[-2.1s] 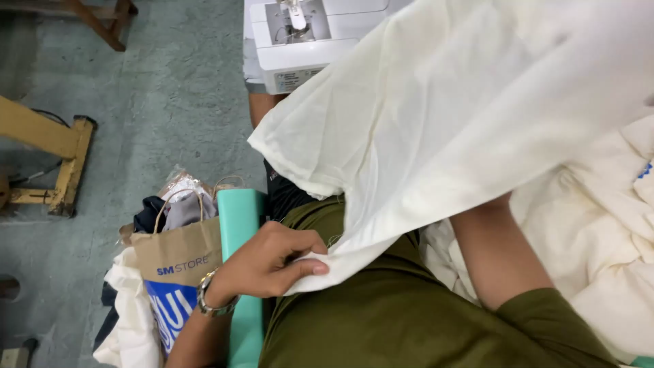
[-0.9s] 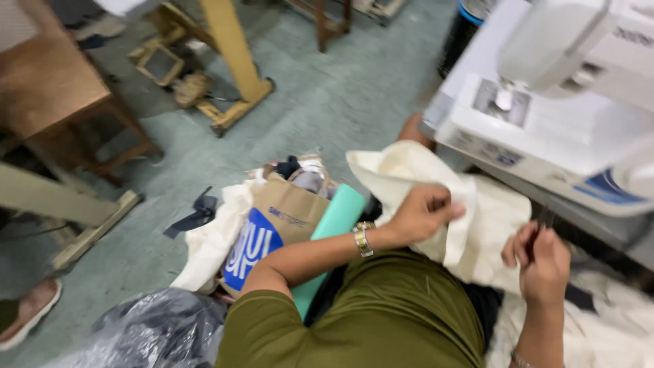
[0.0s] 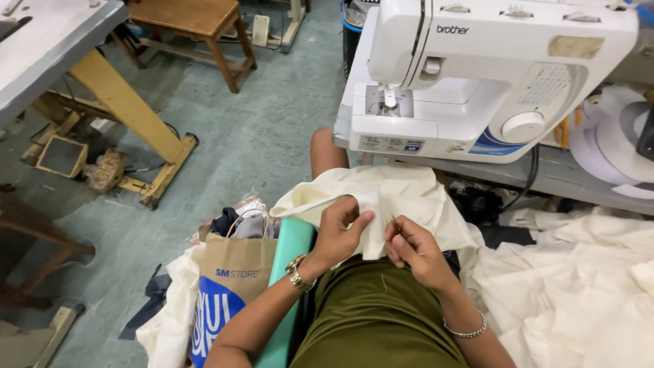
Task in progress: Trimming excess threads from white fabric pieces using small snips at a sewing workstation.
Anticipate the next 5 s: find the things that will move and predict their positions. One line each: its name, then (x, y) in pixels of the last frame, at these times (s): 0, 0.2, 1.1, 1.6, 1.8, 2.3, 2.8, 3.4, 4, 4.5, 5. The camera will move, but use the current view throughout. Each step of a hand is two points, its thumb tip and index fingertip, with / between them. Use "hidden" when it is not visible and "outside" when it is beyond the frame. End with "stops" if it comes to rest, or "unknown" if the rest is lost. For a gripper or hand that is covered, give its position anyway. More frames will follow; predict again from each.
white fabric piece: (380, 204) (380, 201) (355, 188) (366, 184) (367, 183) (367, 180) (358, 183) (354, 184) (353, 184) (374, 189) (389, 193)
red-handled thread snips: (395, 228) (387, 225) (376, 239) (375, 237) (378, 236) (379, 236) (371, 243) (368, 244) (373, 242) (378, 242) (389, 251)
left hand: (372, 210)/(354, 224) (378, 217)/(359, 227) (368, 212)/(359, 216) (373, 215)/(358, 222) (373, 216)/(356, 225) (370, 213)/(351, 224) (368, 215)/(350, 224) (367, 216)/(350, 225) (364, 212)/(345, 224) (369, 217)/(352, 230) (389, 207)/(373, 209)
right hand: (395, 236)/(387, 240) (388, 232)/(377, 240) (378, 238)/(371, 248) (378, 237)/(370, 249) (380, 236)/(371, 248) (380, 236)/(373, 248) (370, 244)/(365, 255) (368, 244)/(363, 255) (375, 240)/(364, 249) (379, 240)/(366, 247) (387, 254)/(376, 256)

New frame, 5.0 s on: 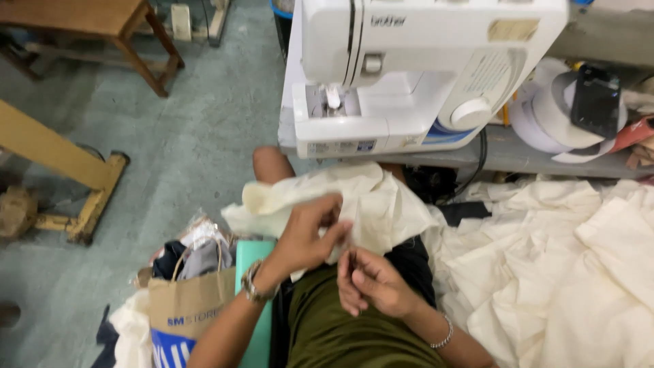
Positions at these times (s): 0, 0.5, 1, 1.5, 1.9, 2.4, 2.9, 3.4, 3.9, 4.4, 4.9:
white fabric piece: (347, 202) (330, 197) (333, 200) (334, 199) (334, 197) (337, 197) (336, 198) (334, 198) stops
red-handled thread snips: (358, 268) (359, 247) (358, 244) (357, 242) (355, 240) (361, 237) (359, 233) (361, 241) (361, 239) (360, 236) (361, 234)
left hand: (349, 218)/(333, 223) (340, 219)/(334, 222) (342, 222)/(336, 222) (341, 221)/(338, 222) (340, 223)/(343, 223) (347, 219)/(347, 223) stops
right hand: (355, 273)/(344, 274) (367, 233)/(335, 243) (364, 234)/(333, 235) (362, 232)/(335, 233) (361, 229)/(338, 240) (368, 228)/(346, 246) (365, 229)/(357, 253) (367, 228)/(351, 250) (367, 228)/(351, 250) (366, 229)/(356, 252) (368, 229)/(359, 252)

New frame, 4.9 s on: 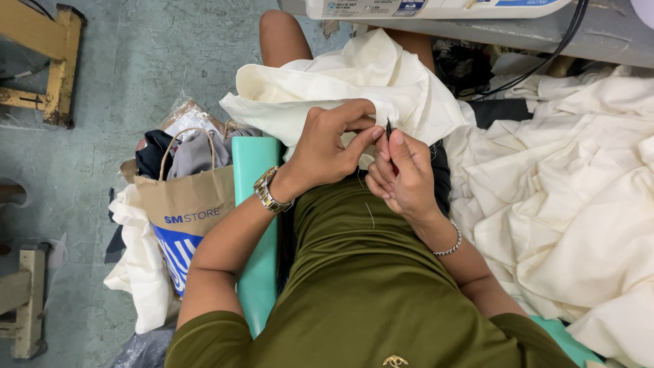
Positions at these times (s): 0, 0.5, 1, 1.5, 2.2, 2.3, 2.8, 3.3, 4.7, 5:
red-handled thread snips: (389, 138) (390, 141) (388, 140) (387, 140) (402, 138) (409, 133) (377, 162) (371, 158) (383, 156) (381, 155)
left hand: (375, 129)/(378, 119) (377, 128)/(379, 120) (377, 120)/(377, 125) (375, 120)/(376, 122) (371, 119)/(374, 110) (374, 129)/(379, 107) (363, 112)/(364, 106) (355, 106)/(358, 113) (370, 124)/(367, 133) (369, 126)/(370, 131)
right hand: (399, 132)/(384, 160) (401, 132)/(384, 160) (399, 133)/(382, 161) (398, 132)/(382, 161) (404, 131)/(385, 148) (394, 126)/(386, 133) (361, 153)/(372, 165) (366, 150)/(367, 161) (394, 140)/(355, 149) (391, 140)/(355, 149)

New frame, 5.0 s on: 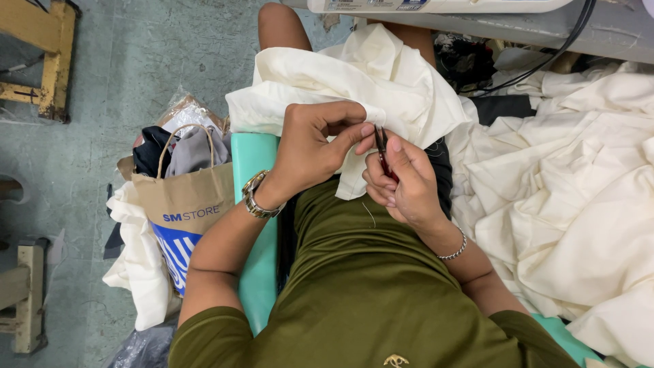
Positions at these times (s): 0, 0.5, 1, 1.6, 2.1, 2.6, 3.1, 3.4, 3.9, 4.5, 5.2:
red-handled thread snips: (384, 153) (389, 149) (390, 143) (391, 147) (388, 138) (393, 144) (391, 145) (392, 144) (394, 142) (394, 138) (393, 145)
left hand: (372, 124)/(373, 129) (369, 126)/(384, 120) (382, 125)/(383, 123) (380, 122)/(380, 120) (379, 125)/(381, 121) (375, 126)/(384, 115) (373, 127)/(382, 116) (373, 129)/(381, 116) (374, 130)/(386, 115) (380, 131)/(385, 122) (379, 121)/(382, 129)
right hand: (395, 138)/(357, 148) (399, 132)/(367, 147) (402, 128)/(375, 155) (403, 127)/(377, 156) (400, 126)/(377, 156) (405, 124)/(377, 154) (403, 126)/(376, 155) (404, 127)/(375, 154) (406, 126)/(383, 157) stops

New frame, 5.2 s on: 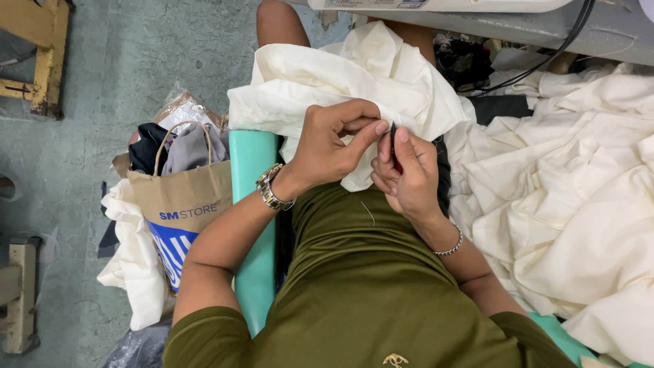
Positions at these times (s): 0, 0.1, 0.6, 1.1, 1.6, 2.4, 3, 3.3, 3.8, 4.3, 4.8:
red-handled thread snips: (393, 144) (395, 147) (392, 141) (415, 137) (378, 157) (407, 150) (401, 166) (387, 151) (387, 151) (389, 149) (393, 144)
left hand: (380, 120)/(383, 128) (380, 120)/(383, 126) (378, 122)/(382, 122) (378, 125)/(380, 121) (357, 110)/(347, 121) (374, 132)/(385, 95) (374, 120)/(363, 119) (372, 122)/(367, 120) (370, 123)/(369, 122) (373, 127)/(386, 118) (381, 124)/(387, 118)
right hand: (405, 128)/(383, 160) (407, 128)/(382, 159) (404, 129)/(384, 160) (395, 124)/(395, 126) (357, 151)/(363, 157) (384, 141)/(385, 144) (415, 142)/(374, 162) (399, 133)/(364, 154) (397, 132)/(363, 153) (398, 128)/(368, 152) (403, 127)/(377, 156)

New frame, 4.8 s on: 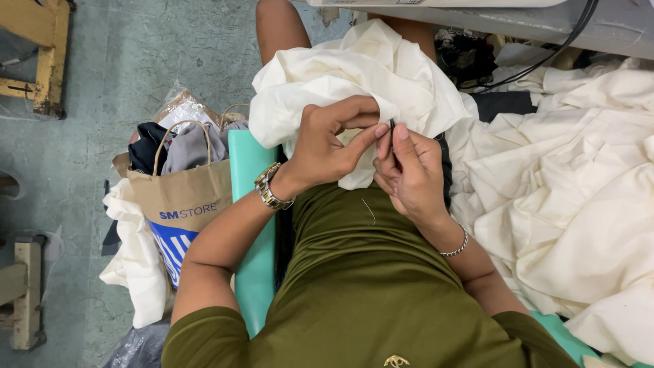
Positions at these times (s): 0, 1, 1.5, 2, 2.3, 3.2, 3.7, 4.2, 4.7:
left hand: (381, 122)/(386, 116) (378, 126)/(386, 117) (378, 126)/(388, 113) (376, 124)/(386, 108) (378, 125)/(389, 111) (378, 124)/(389, 111) (378, 123)/(388, 111) (370, 136)/(369, 130) (364, 102)/(359, 109)
right hand: (403, 125)/(377, 155) (405, 126)/(381, 158) (406, 125)/(383, 157) (408, 123)/(379, 154) (411, 123)/(382, 153) (413, 121)/(385, 154) (407, 121)/(386, 154) (377, 130)/(377, 138) (368, 143)/(378, 154)

